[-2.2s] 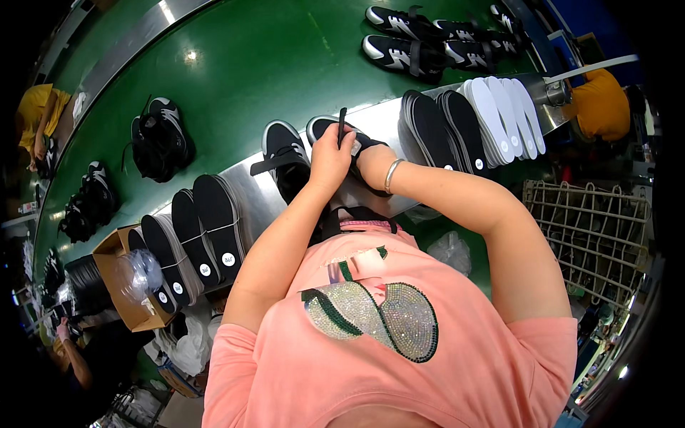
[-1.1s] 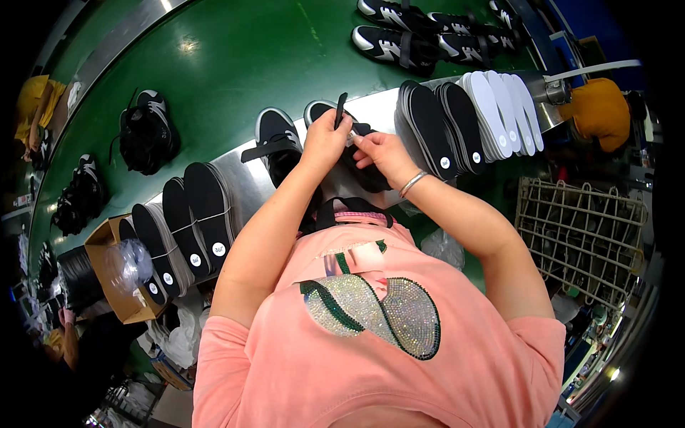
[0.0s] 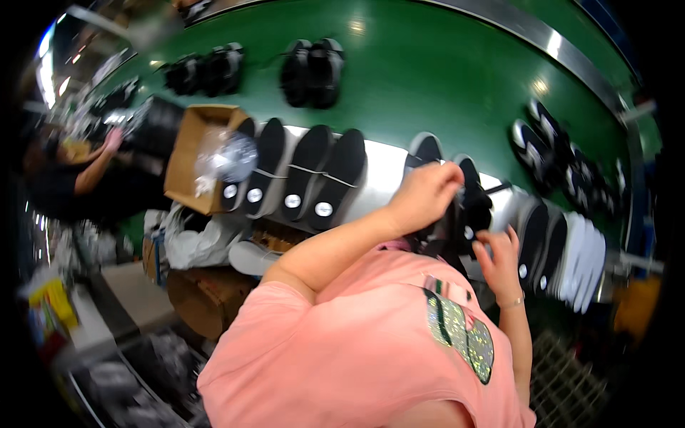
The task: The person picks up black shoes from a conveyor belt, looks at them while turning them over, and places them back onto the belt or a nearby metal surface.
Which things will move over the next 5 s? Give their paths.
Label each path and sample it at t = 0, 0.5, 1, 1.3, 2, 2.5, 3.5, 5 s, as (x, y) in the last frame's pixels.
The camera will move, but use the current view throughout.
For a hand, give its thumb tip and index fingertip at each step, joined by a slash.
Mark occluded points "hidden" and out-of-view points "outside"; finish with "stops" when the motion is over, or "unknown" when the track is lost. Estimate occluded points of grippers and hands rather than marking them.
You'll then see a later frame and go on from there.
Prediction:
black sneaker with grey toe: (422, 158) (422, 158) (421, 152) (391, 63) (359, 73) stops
black sneaker with grey toe: (471, 203) (464, 201) (461, 176) (425, 90) (399, 84) stops
black sneaker with grey toe: (534, 153) (534, 153) (534, 153) (534, 153) (534, 153) (534, 153) (515, 147) (470, 184)
black sneaker with grey toe: (549, 126) (549, 126) (549, 126) (549, 126) (549, 126) (549, 126) (527, 118) (499, 177)
clear plastic bottle: (232, 157) (232, 157) (232, 157) (232, 157) (198, 140) (200, 147) (227, 158) (227, 158)
left hand: (457, 186)/(455, 177) (264, 143)/(253, 138) (437, 190)/(439, 160) (416, 94)/(406, 58) (183, 167)/(190, 165) (182, 157)/(192, 161) (443, 169)/(439, 156) (491, 189)/(488, 184)
right hand: (477, 247)/(481, 240) (464, 247)/(468, 229) (438, 241)/(445, 212) (445, 234)/(450, 214) (455, 220)/(456, 208) (453, 226)/(453, 211) (545, 155)/(542, 147) (521, 242)/(537, 237)

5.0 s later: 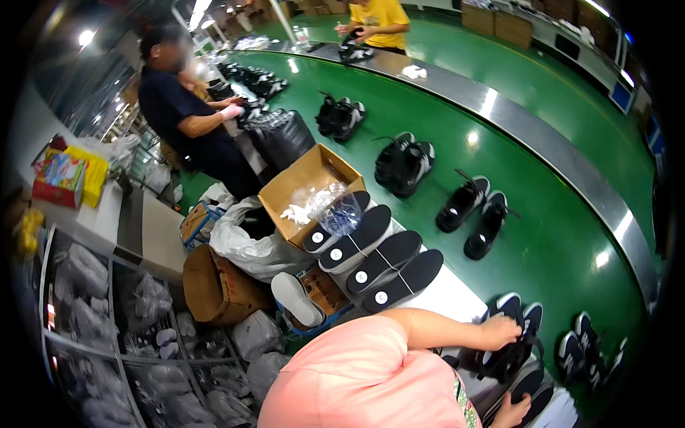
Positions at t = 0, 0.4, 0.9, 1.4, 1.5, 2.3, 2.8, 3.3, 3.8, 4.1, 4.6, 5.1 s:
black sneaker with grey toe: (499, 330) (488, 329) (489, 330) (490, 334) (488, 334) (489, 336) (490, 340) (481, 323) stops
black sneaker with grey toe: (527, 332) (527, 332) (527, 332) (527, 332) (527, 332) (527, 332) (527, 332) (527, 332) (527, 332) (527, 332) (527, 332) (508, 336)
black insole: (524, 387) (495, 366) (482, 345) (481, 349) (478, 347) (479, 350) (473, 361) hidden hidden hidden (455, 324) (455, 324)
left hand: (512, 341)/(512, 335) (508, 325)/(510, 324) (502, 322)/(508, 322) (506, 324)/(508, 323) (508, 320)/(507, 321) (507, 317)/(505, 317) (507, 326)/(506, 327) (507, 299)/(507, 284) (364, 208)/(368, 199) (430, 255)/(430, 241) (455, 331)/(458, 328) (503, 345)/(523, 331)
right hand: (512, 393)/(527, 394) (493, 392)/(497, 393) (481, 356)/(486, 353) (482, 361)/(484, 358) (480, 356)/(481, 355) (475, 368)/(475, 367) (495, 339)/(489, 343) (496, 358)/(490, 365) (516, 373)/(524, 367) (500, 378)/(513, 368) (522, 393)/(532, 391) (521, 410)/(530, 414)

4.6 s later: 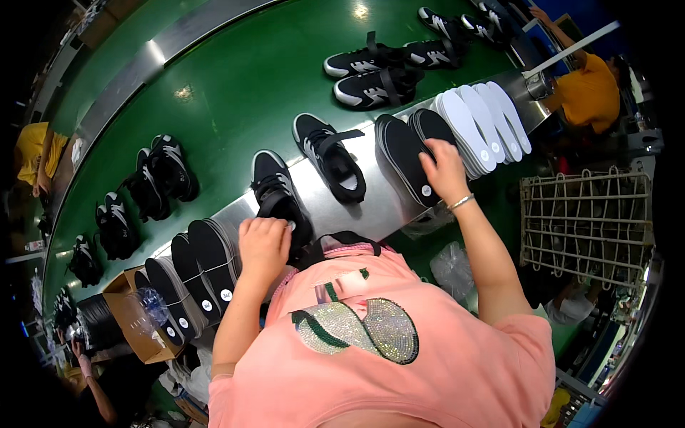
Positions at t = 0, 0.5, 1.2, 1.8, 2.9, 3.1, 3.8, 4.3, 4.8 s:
black sneaker with grey toe: (330, 158) (333, 159) (348, 185) (358, 184) (352, 182) (356, 187) (356, 191) (325, 205) (329, 185)
black insole: (431, 131) (442, 136) (409, 202) (382, 193) (367, 191) (374, 197) (376, 207) (344, 219) (341, 203)
left hand: (288, 227)/(285, 224) (342, 167)/(337, 139) (345, 162)/(338, 153) (355, 167)/(345, 160) (350, 170)/(342, 163) (351, 169)/(343, 163) (351, 164)/(349, 163) (322, 197)/(321, 190) (150, 273)/(136, 268)
right hand: (424, 156)/(428, 143) (449, 160)/(460, 150) (403, 204)/(400, 208) (407, 215)/(409, 202) (386, 210)/(385, 207) (396, 218)/(394, 213) (364, 184)/(367, 195) (373, 199)/(367, 192) (357, 204)/(361, 190)

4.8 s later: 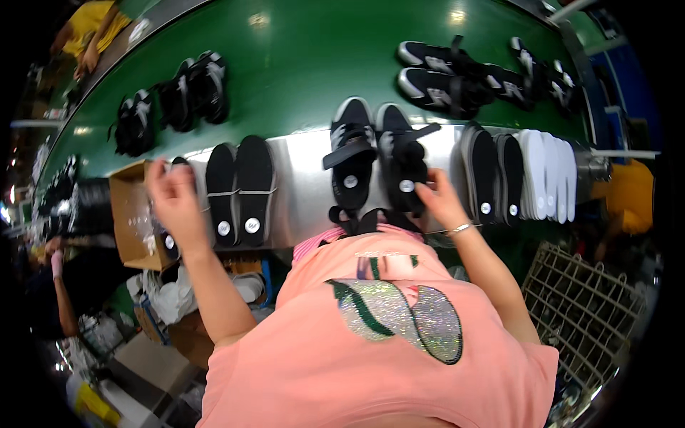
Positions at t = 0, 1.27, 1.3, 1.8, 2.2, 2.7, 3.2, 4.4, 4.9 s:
black sneaker with grey toe: (402, 158) (302, 68) stops
black sneaker with grey toe: (439, 92) (403, 106) (399, 112) (403, 156) (408, 157) (407, 164) stops
black sneaker with grey toe: (437, 59) (430, 65) (430, 72) (447, 128) stops
black insole: (482, 171) (482, 171) (482, 171) (482, 171) (492, 158) (449, 190) (430, 185) (409, 178) (421, 189)
left hand: (181, 176)/(165, 165) (399, 151)/(393, 132) (402, 149)/(391, 127) (416, 181)/(415, 139) (419, 148)/(418, 138) (408, 145)/(412, 140) (412, 143)/(410, 137) (410, 138)/(406, 137) (409, 138)/(406, 139)
right hand: (421, 187)/(426, 176) (440, 104)/(442, 100) (437, 112)/(440, 108) (466, 174)/(470, 173) (476, 181)/(491, 174) (464, 214)/(466, 212) (436, 211)/(445, 194) (429, 194)/(427, 191) (412, 173)/(407, 169)

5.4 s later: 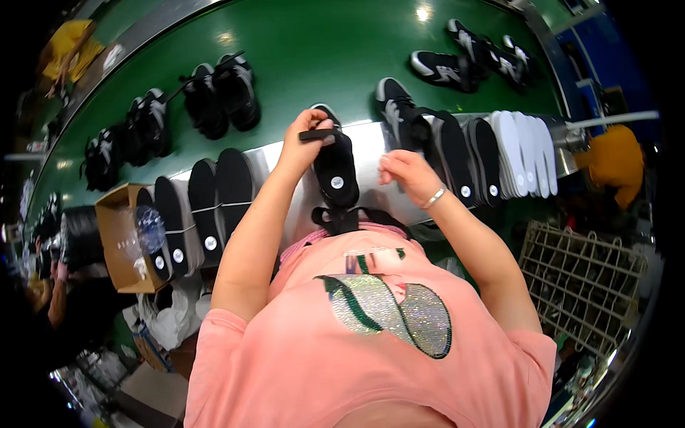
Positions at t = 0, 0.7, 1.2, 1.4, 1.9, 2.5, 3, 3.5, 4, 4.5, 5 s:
black sneaker with grey toe: (333, 158) (314, 147) stops
black sneaker with grey toe: (401, 114) (401, 114) (379, 137) (392, 141) (385, 139) (386, 152) (389, 155) (370, 145) (363, 143) (369, 146) (377, 159)
black insole: (336, 174) (316, 181) stops
black insole: (485, 158) (485, 158) (485, 158) (485, 158) (496, 138) (410, 180) (410, 172) hidden hidden hidden (386, 176)
left hand: (329, 124)/(325, 118) (125, 205)/(123, 207) (360, 155)/(350, 113) (384, 158)/(381, 114) (388, 162)/(382, 114) (390, 139)/(381, 132) (387, 136)/(380, 134) (371, 136)/(367, 132) (369, 136)/(366, 132) (367, 135)/(363, 130) (375, 130)/(367, 127)
right hand: (385, 159)/(383, 169) (429, 170)/(435, 153) (414, 176)/(424, 154) (471, 159)/(481, 152) (484, 159)/(491, 162) (403, 180)/(406, 182) (422, 199)/(428, 192) (376, 177)/(375, 176) (363, 171)/(357, 163) (375, 185)/(372, 180) (409, 157)/(406, 167)

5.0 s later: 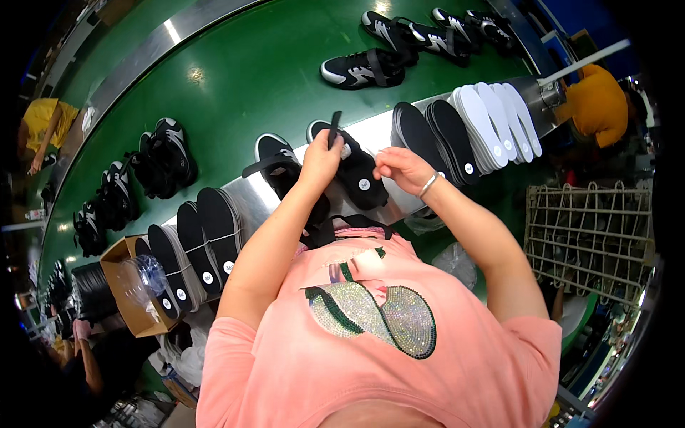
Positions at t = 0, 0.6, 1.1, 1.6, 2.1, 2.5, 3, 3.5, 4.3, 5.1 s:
black sneaker with grey toe: (278, 168) (278, 168) (278, 168) (213, 128) (194, 137) stops
black sneaker with grey toe: (351, 164) (344, 164) (324, 165) (250, 123) (222, 114) stops
black sneaker with grey toe: (362, 70) (362, 70) (362, 70) (362, 70) (347, 67) (318, 98) (320, 137) (326, 155) (339, 171) (337, 170)
black sneaker with grey toe: (389, 33) (389, 33) (389, 33) (389, 33) (389, 33) (355, 58) (351, 112) (363, 145) stops
black insole: (362, 179) (361, 178) (333, 182) hidden hidden hidden hidden hidden hidden hidden
black insole: hidden hidden hidden hidden hidden (454, 129) (454, 129) (454, 129) (458, 120) (358, 182)
left hand: (342, 136)/(335, 136) (210, 183)/(210, 180) (182, 226)/(158, 220) (232, 133)/(208, 109) (303, 158)/(298, 148) (324, 150)/(320, 145) (334, 159)/(308, 148) (348, 173)/(335, 149) (331, 153)/(335, 147) (335, 152)/(334, 146)
right hand: (378, 155)/(378, 166) (391, 163)/(388, 156) (344, 190)/(350, 174) (382, 102)/(380, 88) (376, 78)/(380, 68) (342, 115)/(349, 102) (344, 162)/(357, 150) (418, 156)/(427, 144) (447, 130)/(459, 122) (374, 202)/(380, 191)

